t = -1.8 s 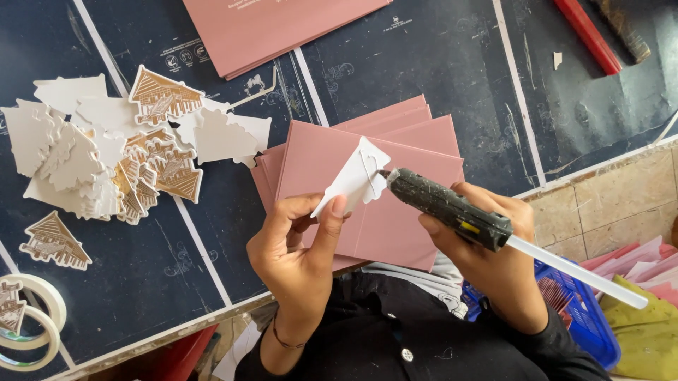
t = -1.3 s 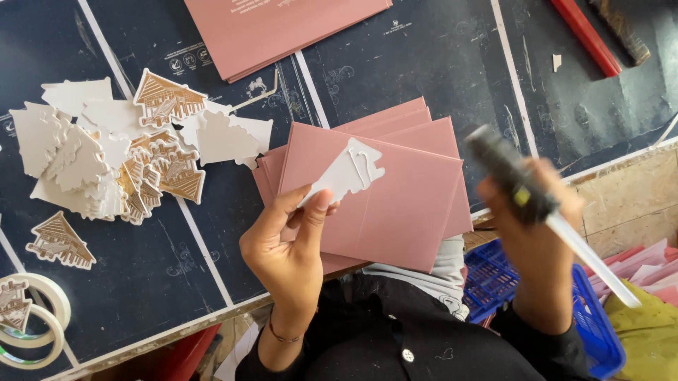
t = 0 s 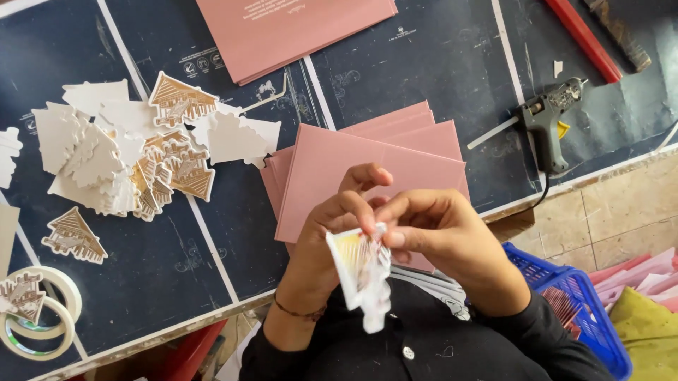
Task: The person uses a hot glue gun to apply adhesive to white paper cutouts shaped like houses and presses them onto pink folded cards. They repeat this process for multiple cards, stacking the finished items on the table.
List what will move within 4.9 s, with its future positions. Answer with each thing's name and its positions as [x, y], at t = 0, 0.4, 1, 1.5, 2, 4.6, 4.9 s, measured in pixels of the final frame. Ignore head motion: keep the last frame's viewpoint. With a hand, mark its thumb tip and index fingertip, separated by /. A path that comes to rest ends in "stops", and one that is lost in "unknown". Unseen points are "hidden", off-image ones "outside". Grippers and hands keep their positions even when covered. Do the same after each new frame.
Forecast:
gold and white house cutout: [362, 271] [411, 162] [373, 205] [365, 200] [366, 197] [361, 213] [361, 213]
left hand: [366, 220]/[368, 233] [353, 210]/[355, 171] [354, 228]/[348, 231] [354, 222]/[346, 231] [355, 220]/[345, 229] [387, 189]/[355, 141] [311, 238]/[271, 228]
right hand: [388, 241]/[377, 230] [452, 168]/[452, 164] [413, 203]/[415, 205] [397, 200]/[400, 194] [399, 198]/[402, 196] [515, 150]/[510, 141] [448, 198]/[477, 159]

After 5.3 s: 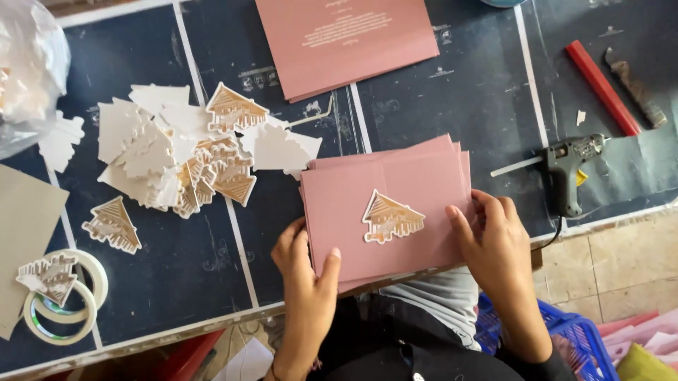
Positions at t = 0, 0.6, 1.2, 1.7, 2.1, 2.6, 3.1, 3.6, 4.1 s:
black hot glue gun: [567, 166] [567, 166] [567, 166] [567, 166] [567, 166] [567, 162] [596, 177] [579, 199] [495, 208]
gold and white house cutout: [390, 219] [404, 225] [417, 231] [402, 217] [402, 217] hidden hidden hidden hidden
gold and white house cutout: hidden hidden hidden hidden hidden hidden hidden [235, 132] [433, 224]
stack of pink folded cards: [386, 215] [437, 222] [412, 221] [397, 205] stops
pink folded card: [345, 38] [345, 38] [345, 38] [351, 28] [372, 90] [411, 206] [398, 197] stops
left hand: [332, 253]/[314, 230] [329, 246]/[315, 195] [352, 225]/[306, 178] [329, 52]/outside unknown
right hand: [452, 214]/[475, 193] [489, 234]/[515, 187] [480, 215]/[481, 189] [506, 200]/[533, 162] [597, 197]/[624, 180] [549, 179]/[584, 169] [587, 188]/[585, 177] [590, 230]/[547, 204] [446, 247]/[460, 217]

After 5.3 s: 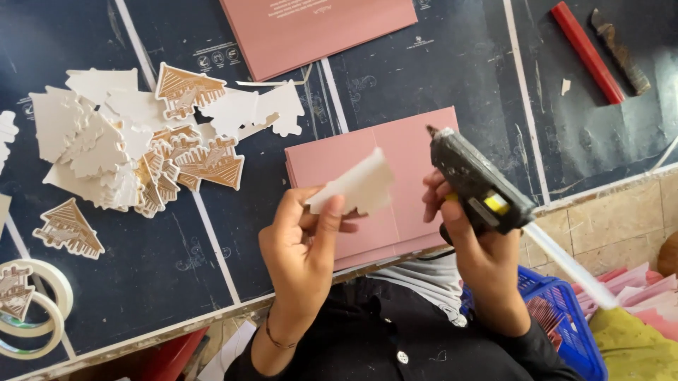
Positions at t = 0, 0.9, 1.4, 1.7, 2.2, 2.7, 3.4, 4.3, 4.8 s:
black hot glue gun: [479, 185] [438, 205] [433, 218] [431, 228] [452, 207] [442, 219] [572, 129] [565, 130] [565, 130]
gold and white house cutout: [358, 187] [357, 187] [352, 178] [351, 175] [357, 182] [354, 175] [362, 171] [412, 158] [396, 185]
left hand: [339, 205]/[336, 199] [347, 208]/[340, 212] [339, 205]/[330, 218] [337, 201]/[326, 212] [344, 205]/[332, 212] [337, 203]/[327, 203] [339, 193]/[340, 192] [368, 206]/[356, 215] [372, 202]/[366, 203]
right hand: [449, 199]/[435, 203] [414, 214]/[419, 220] [409, 227]/[431, 227] [408, 236]/[436, 239] [424, 212]/[443, 217] [419, 224]/[448, 233] [556, 149]/[591, 139] [451, 166]/[456, 171] [429, 188]/[434, 182]

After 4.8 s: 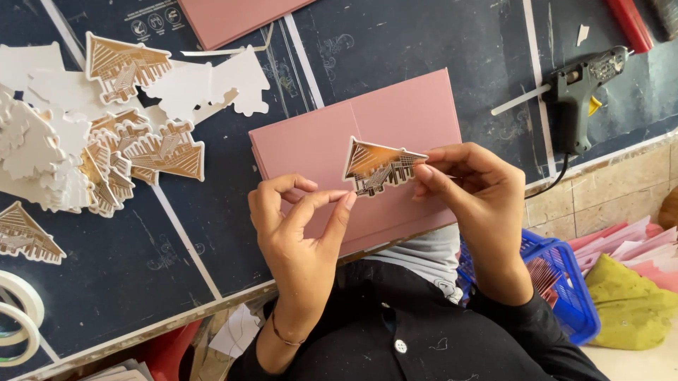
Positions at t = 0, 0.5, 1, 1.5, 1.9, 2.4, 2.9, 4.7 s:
gold and white house cutout: [380, 167] [372, 178] [370, 177] [371, 177] [371, 176] [371, 175] hidden [370, 167]
left hand: [351, 191]/[345, 192] [349, 199]/[345, 206] [348, 198]/[342, 205] [349, 197]/[342, 206] [346, 199]/[341, 210] [347, 199]/[330, 205] [469, 175]/[457, 61] unknown
right hand: [417, 170]/[423, 163] [405, 166]/[418, 178] [404, 164]/[417, 178] [401, 165]/[419, 180] [402, 165]/[419, 180] [399, 167]/[433, 184] [486, 132]/[498, 149] [568, 114]/[597, 104]

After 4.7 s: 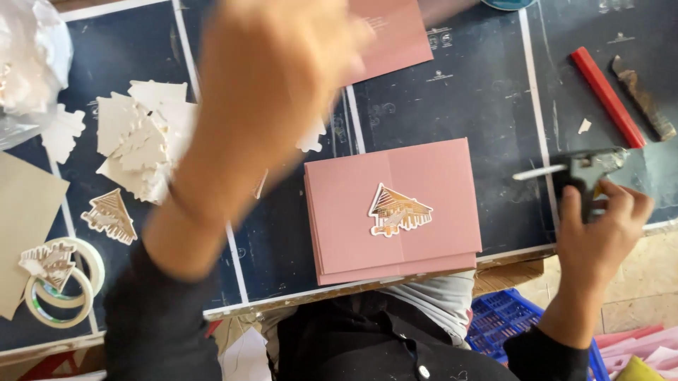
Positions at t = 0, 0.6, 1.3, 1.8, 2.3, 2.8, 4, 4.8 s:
black hot glue gun: [586, 176] [624, 214] [487, 246] [477, 239] [463, 257] [456, 244] [463, 253] [450, 262]
gold and white house cutout: hidden hidden [266, 172] [269, 182] [370, 207] [377, 209] [370, 200] [372, 200]
gold and white house cutout: hidden [247, 172] [290, 167] [254, 162] stops
right hand: [578, 190]/[603, 185] [642, 232]/[603, 216] [479, 266]/[453, 257] [468, 256]/[447, 250] [441, 264]/[433, 252] [430, 247]/[441, 251] [437, 255]/[454, 262] [430, 263]/[451, 269]

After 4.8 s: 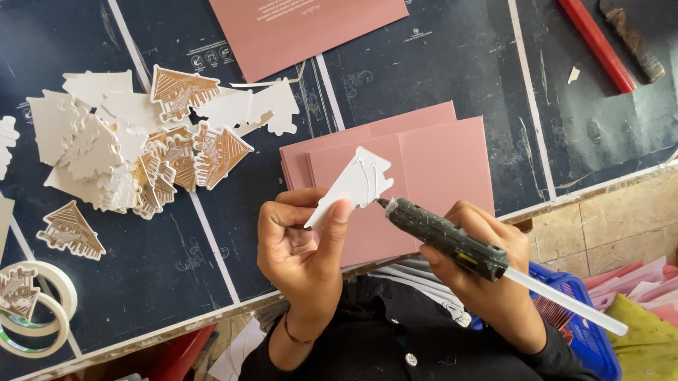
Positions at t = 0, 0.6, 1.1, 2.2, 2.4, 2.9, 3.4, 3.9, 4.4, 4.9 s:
black hot glue gun: [445, 239] [599, 127] [581, 128] stops
gold and white house cutout: [355, 184] [355, 171] [368, 171] [394, 194] [396, 197] [392, 200] [391, 199] [391, 199] [391, 199] hidden
left hand: [342, 210]/[314, 226] [343, 193]/[334, 196] [371, 193]/[356, 194] [366, 212]/[360, 215] [377, 215]/[366, 222] [377, 215]/[366, 228] [378, 214]/[366, 226] [376, 213]/[367, 226] [379, 213]/[362, 228] [488, 226]/[443, 117]
right hand: [424, 243]/[446, 246] [571, 146]/[614, 131] [376, 236]/[395, 204] [428, 197]/[430, 187] [427, 198]/[428, 188] [419, 196]/[420, 188] [419, 195]/[419, 190] [419, 194]/[419, 189] [420, 198]/[429, 199] [492, 173]/[498, 176]

